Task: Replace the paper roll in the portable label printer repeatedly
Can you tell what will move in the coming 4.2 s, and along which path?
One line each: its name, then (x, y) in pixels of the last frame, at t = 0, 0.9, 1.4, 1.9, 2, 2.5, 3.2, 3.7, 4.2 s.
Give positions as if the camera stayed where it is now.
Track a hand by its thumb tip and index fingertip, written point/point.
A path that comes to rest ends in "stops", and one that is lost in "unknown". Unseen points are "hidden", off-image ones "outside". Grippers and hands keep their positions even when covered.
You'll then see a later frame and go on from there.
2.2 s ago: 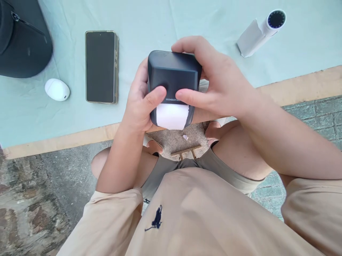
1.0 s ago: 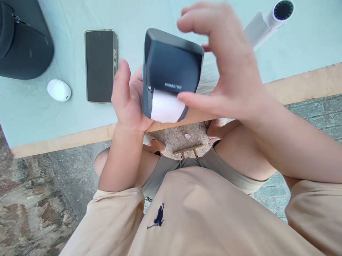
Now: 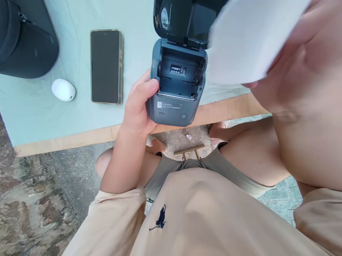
white paper roll with narrow core: (199, 74) (231, 65) stops
thin paper roll with wide black core: (284, 26) (284, 26) (250, 36) hidden hidden (176, 81) (183, 105) (179, 115) (179, 113)
left hand: (153, 74)/(173, 70) (159, 73)/(174, 70) (160, 75)/(174, 69) (160, 72)/(171, 75) (161, 73)/(172, 75) (155, 75)/(167, 83) (174, 106)/(168, 62) (167, 92)/(173, 67) (147, 67)/(174, 67)

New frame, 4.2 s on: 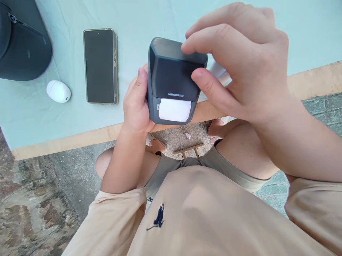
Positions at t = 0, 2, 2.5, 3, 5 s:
white paper roll with narrow core: (218, 72) (218, 72) (218, 72) (218, 72) (185, 69)
thin paper roll with wide black core: (174, 110) (176, 75) (180, 71) (294, 15) (281, 14)
left hand: (141, 65)/(169, 65) (149, 70)/(167, 64) (151, 69)/(166, 65) (154, 66)/(166, 57) (157, 67)/(170, 58)
right hand: (195, 68)/(177, 53) (190, 75)/(181, 57) (189, 79)/(176, 49) (272, 25)/outside (179, 73)/(185, 57)

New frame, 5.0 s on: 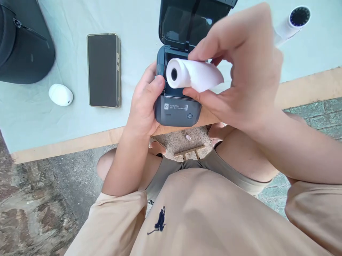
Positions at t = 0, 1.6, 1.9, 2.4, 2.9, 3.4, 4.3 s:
dark portable label printer: (178, 88) (185, 82) (186, 80) (186, 85) (185, 88) stops
white paper roll with narrow core: (191, 75) (186, 95) (185, 106) (184, 114) (182, 117) (180, 116) (179, 118)
left hand: (163, 73)/(175, 64) (174, 122)/(166, 54) (175, 123)/(172, 65) (177, 120)/(165, 57) (167, 96)/(166, 59) (156, 82)/(173, 62) (145, 68)/(168, 74)
right hand: (186, 79)/(190, 64) (227, 15)/(193, 25) (198, 90)/(187, 61) (196, 90)/(180, 70) (188, 94)/(176, 57) (187, 91)/(171, 58) (192, 105)/(176, 57)

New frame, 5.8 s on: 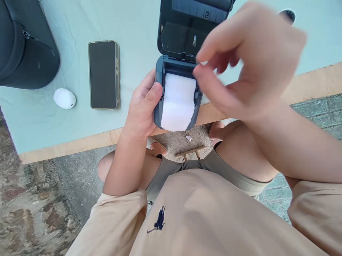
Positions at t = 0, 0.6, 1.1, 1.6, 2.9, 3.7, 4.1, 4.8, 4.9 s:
dark portable label printer: (178, 85) (181, 88) (177, 85) (177, 84) (177, 86) (174, 91) (175, 90) (175, 88) (177, 88)
white paper roll with narrow core: (180, 89) (187, 91) (246, 50) (219, 69) hidden hidden hidden hidden (221, 69)
thin paper roll with wide black core: (286, 18) (286, 18) (286, 18) (286, 18) (199, 87) (177, 77) (176, 83) (174, 91) (178, 92)
left hand: (157, 77)/(175, 70) (157, 82)/(176, 71) (156, 73)/(171, 66) (153, 70)/(171, 66) (156, 73)/(169, 71) (155, 77)/(165, 71) (158, 80)/(167, 72) (171, 109)/(167, 67) (172, 111)/(167, 66)
right hand: (205, 68)/(190, 70) (194, 98)/(182, 77) (220, 58)/(229, 54) (212, 87)/(212, 56) (187, 86)/(190, 79) (175, 74)/(187, 83) (167, 87)/(189, 81) (186, 99)/(188, 95) (202, 75)/(195, 60)

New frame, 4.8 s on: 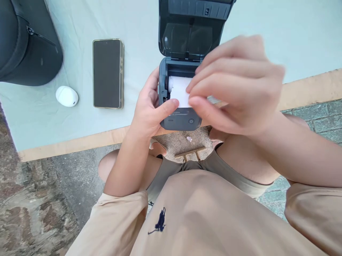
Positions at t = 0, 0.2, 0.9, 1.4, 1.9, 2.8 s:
thin paper roll with wide black core: (182, 91) (185, 92) (186, 99) (185, 115) (181, 120) (182, 113)
left hand: (177, 109)/(173, 67) (178, 112)/(174, 66) (180, 116)/(172, 64) (177, 117)/(171, 72) (175, 97)/(178, 75) (157, 78)/(171, 72)
right hand: (195, 100)/(195, 96) (213, 76)/(205, 60) unknown

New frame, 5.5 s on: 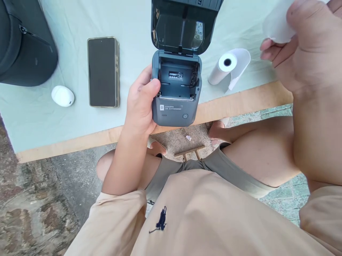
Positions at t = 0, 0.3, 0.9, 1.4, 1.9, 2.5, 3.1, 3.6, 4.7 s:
white paper roll with narrow core: (224, 68) (224, 68) (224, 68) (234, 44) (215, 45) (175, 81) (177, 92) (180, 94) (179, 115)
thin paper roll with wide black core: (283, 21) (269, 25) (273, 20) stops
left hand: (160, 74)/(171, 66) (161, 71)/(172, 65) (161, 71)/(171, 67) (159, 72)/(172, 65) (161, 72)/(171, 64) (159, 74)/(169, 70) (168, 99)/(161, 59) (170, 111)/(160, 58) (171, 115)/(163, 61)
right hand: (291, 1)/(263, 2) (259, 38)/(268, 0) (207, 81)/(216, 46) (221, 65)/outside (198, 81)/(201, 38) (187, 73)/(185, 73) (180, 100)/(184, 92) (219, 37)/(217, 5) (190, 88)/(183, 54)

